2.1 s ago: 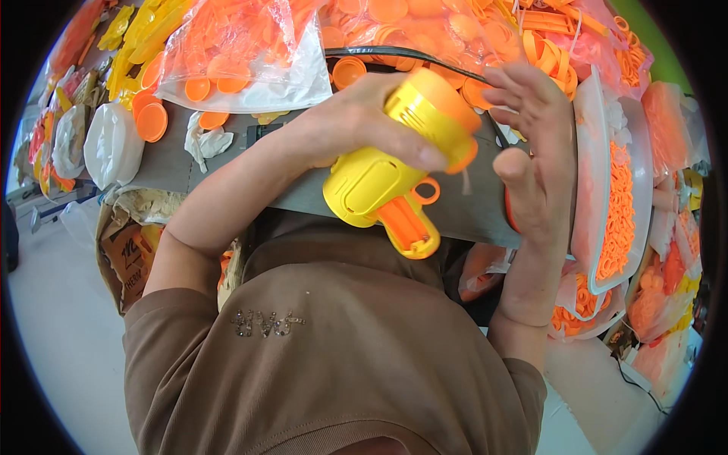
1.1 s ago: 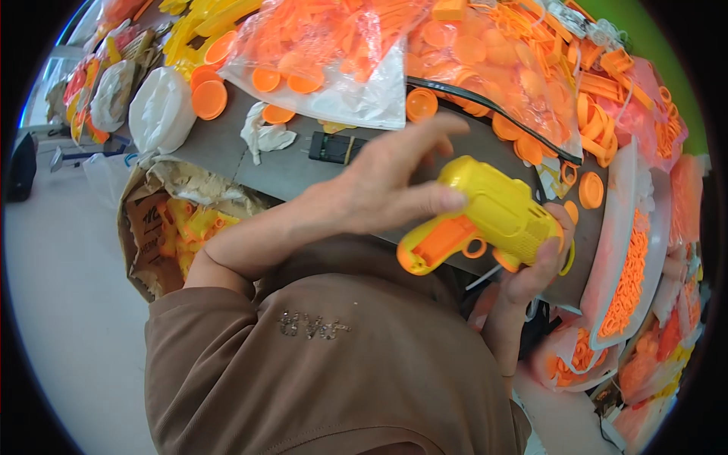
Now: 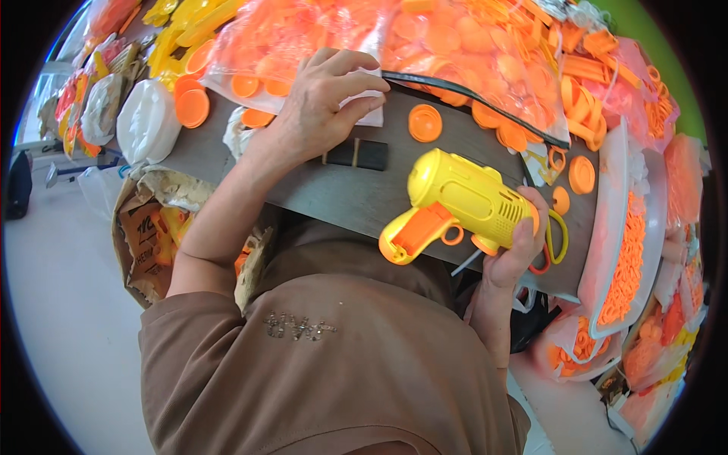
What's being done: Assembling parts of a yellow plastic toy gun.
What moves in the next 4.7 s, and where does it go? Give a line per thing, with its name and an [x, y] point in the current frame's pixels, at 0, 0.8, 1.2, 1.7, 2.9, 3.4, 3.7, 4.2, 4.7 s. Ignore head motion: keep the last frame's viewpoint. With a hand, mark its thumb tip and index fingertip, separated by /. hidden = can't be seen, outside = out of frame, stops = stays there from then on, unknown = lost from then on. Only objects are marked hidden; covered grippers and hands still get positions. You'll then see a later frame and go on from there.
yellow toy bubble gun: [469, 201] [475, 200] [472, 198] [480, 199] [404, 327] [435, 236] [442, 237] [450, 224] [445, 226]
orange dome cap: hidden [185, 88] [208, 55] [270, 81] [350, 308] [366, 218] [384, 226] [397, 211] [389, 216]
left hand: [374, 104]/[381, 93] [192, 73]/[188, 65] [210, 68]/[206, 61] [221, 82]/[236, 68] [438, 243]/[456, 283] [406, 140]/[443, 193] [363, 137]/[367, 147] [344, 67]/[345, 47] [300, 69]/[303, 60]
right hand: [529, 219]/[525, 191] [536, 221]/[526, 190] [532, 219]/[524, 189] [545, 221]/[533, 191] [435, 377]/[461, 348] [503, 284]/[516, 220] [495, 271]/[509, 212] [499, 247]/[510, 201] [496, 251]/[509, 203]

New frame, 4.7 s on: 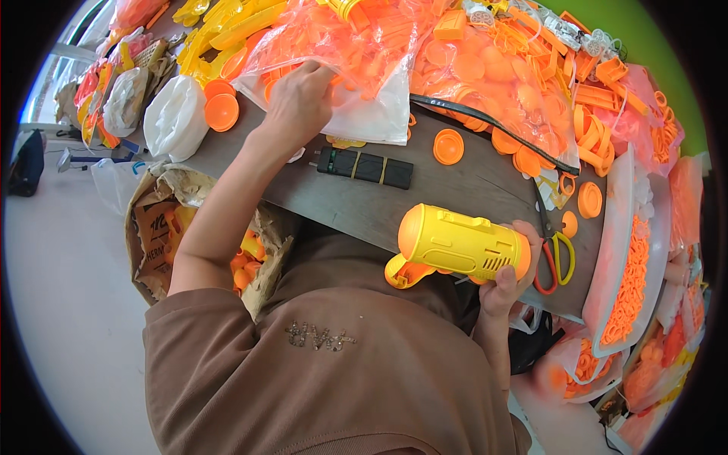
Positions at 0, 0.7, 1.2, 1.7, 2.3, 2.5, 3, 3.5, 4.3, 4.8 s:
yellow toy bubble gun: [461, 243] [446, 235] [441, 240] [442, 240] [443, 247] [449, 237] [473, 235] [459, 231] [480, 223] [480, 215]
orange dome cap: [408, 231] [380, 240] [376, 249] hidden hidden hidden [412, 219] [434, 202] [435, 205] [431, 198]
orange sight rail piece: hidden [428, 197] [423, 204] [430, 209] [443, 224] [454, 208] [473, 201] [478, 198] [486, 195] [480, 186]
left hand: [332, 84]/[335, 75] [407, 206]/[428, 195] [395, 211]/[426, 195] [427, 251]/[433, 201] [427, 271]/[447, 210] [434, 271]/[459, 193] [438, 263]/[462, 195] [447, 256]/[467, 195] [451, 232]/[464, 186] [445, 225]/[456, 175]
right hand: [508, 268]/[520, 223] [481, 244]/[497, 193] [482, 239]/[490, 195] [479, 236]/[489, 198] [468, 248]/[490, 212] [491, 238]/[504, 210] [531, 245]/[526, 214] [454, 274]/[481, 200] [522, 246]/[542, 217] [581, 198]/[585, 192]

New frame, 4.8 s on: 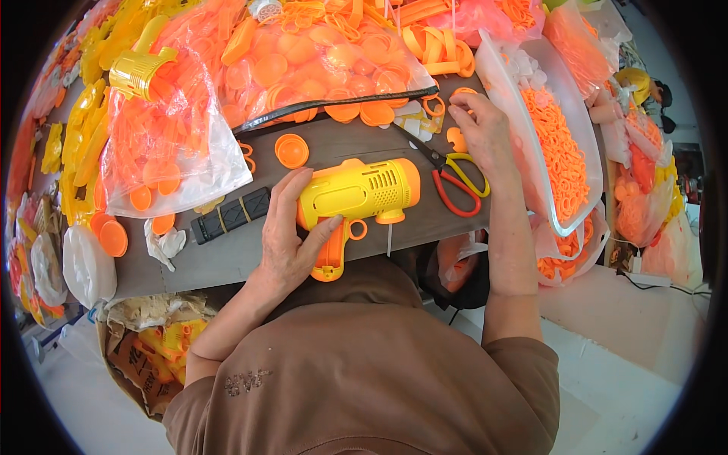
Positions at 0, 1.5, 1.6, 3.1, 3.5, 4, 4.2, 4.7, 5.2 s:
Bubble logo sticker: hidden hidden hidden [449, 129] [454, 117] [345, 146] [355, 168] [356, 164] [354, 180]
left hand: [332, 219]/[310, 174] [339, 223]/[319, 173] [339, 223]/[319, 173] [338, 228]/[312, 182] [388, 196]/[377, 142] [361, 158]/[367, 157] [369, 183]/[365, 185] [361, 173]/[356, 184] [338, 166]/[339, 159]
right hand: [454, 108]/[456, 101] [372, 210]/[352, 187] [372, 209]/[352, 187] [459, 131]/[462, 128] [460, 127]/[454, 126] [397, 157]/[394, 143] [369, 165]/[373, 154] [374, 161]/[367, 156] [374, 179]/[382, 171]

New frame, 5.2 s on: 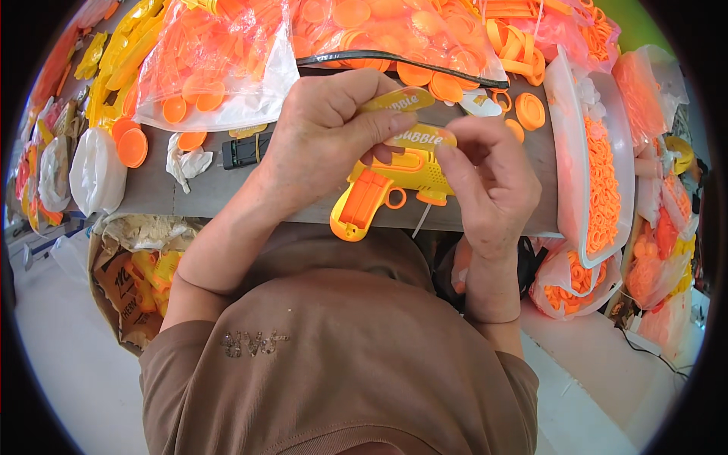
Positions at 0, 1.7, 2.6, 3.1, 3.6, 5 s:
yellow toy bubble gun: [409, 168] [396, 157] [398, 159] [411, 157] [431, 143] [407, 143]
orange sight rail piece: hidden [397, 128] [395, 130] [404, 127] hidden [408, 113]
Bubble logo sticker: [421, 138] [398, 163] [389, 164] [392, 159] hidden hidden
Bubble logo sticker: [398, 101] hidden hidden hidden [297, 158] [394, 200]
left hand: [410, 117]/[409, 112] [340, 200]/[345, 194] [339, 205]/[352, 195] [356, 196]/[359, 187] [302, 155]/[306, 153] [377, 193]/[368, 185]
right hand: [443, 143]/[452, 137] [417, 173]/[435, 122] [411, 193]/[414, 155] [444, 176]/[474, 141] [353, 175]/[345, 140] [449, 136]/[445, 134]

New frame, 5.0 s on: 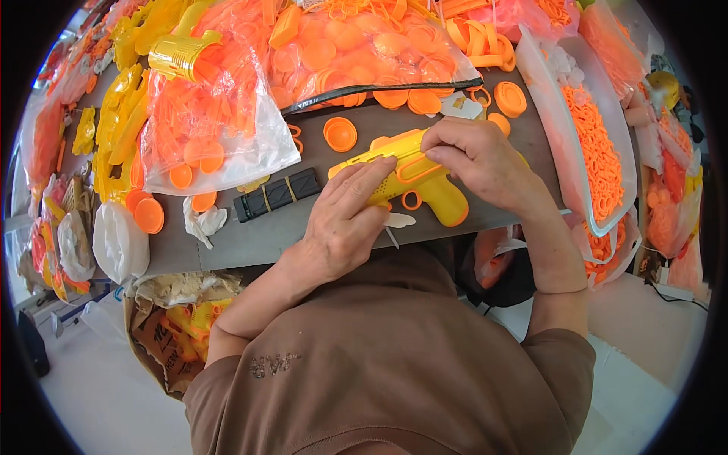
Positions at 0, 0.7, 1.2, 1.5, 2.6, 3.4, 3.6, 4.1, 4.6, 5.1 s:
Bubble logo sticker: [398, 221] [400, 218] [379, 189] [409, 185] [449, 152] [423, 166] [423, 168] stops
Bubble logo sticker: hidden hidden hidden [374, 175] [392, 216] [391, 218] stops
left hand: [382, 217]/[372, 212] [379, 215]/[375, 210] [399, 205]/[381, 202] [389, 191]/[383, 194] [385, 222]/[379, 207] [382, 226]/[376, 212] [383, 229]/[376, 214] [382, 226]/[376, 214] [381, 223]/[371, 216] [378, 219]/[373, 215]
right hand: [435, 150]/[431, 149] [434, 156]/[435, 153] [414, 188]/[417, 180] [427, 187]/[431, 167] [465, 154]/[464, 124] [437, 176]/[437, 143] [431, 179]/[433, 147] [437, 163]/[430, 156] [438, 168]/[436, 157] [448, 157]/[430, 137]

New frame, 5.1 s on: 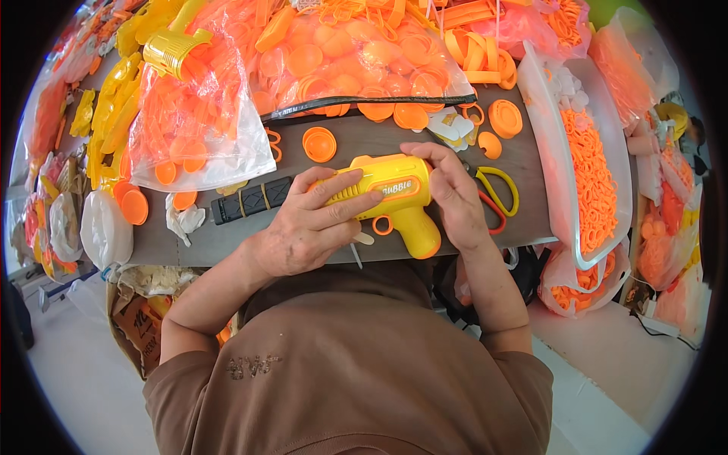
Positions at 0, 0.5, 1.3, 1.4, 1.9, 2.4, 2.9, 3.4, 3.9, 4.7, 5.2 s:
right hand: [427, 176]/[413, 153] [416, 201]/[421, 170] [415, 201]/[421, 188] [415, 195]/[425, 185] [426, 207]/[420, 167] [416, 201]/[428, 158] [415, 202]/[422, 171] [416, 197]/[426, 158] [414, 199]/[433, 165] [423, 177]/[415, 155] [421, 181]/[416, 152]

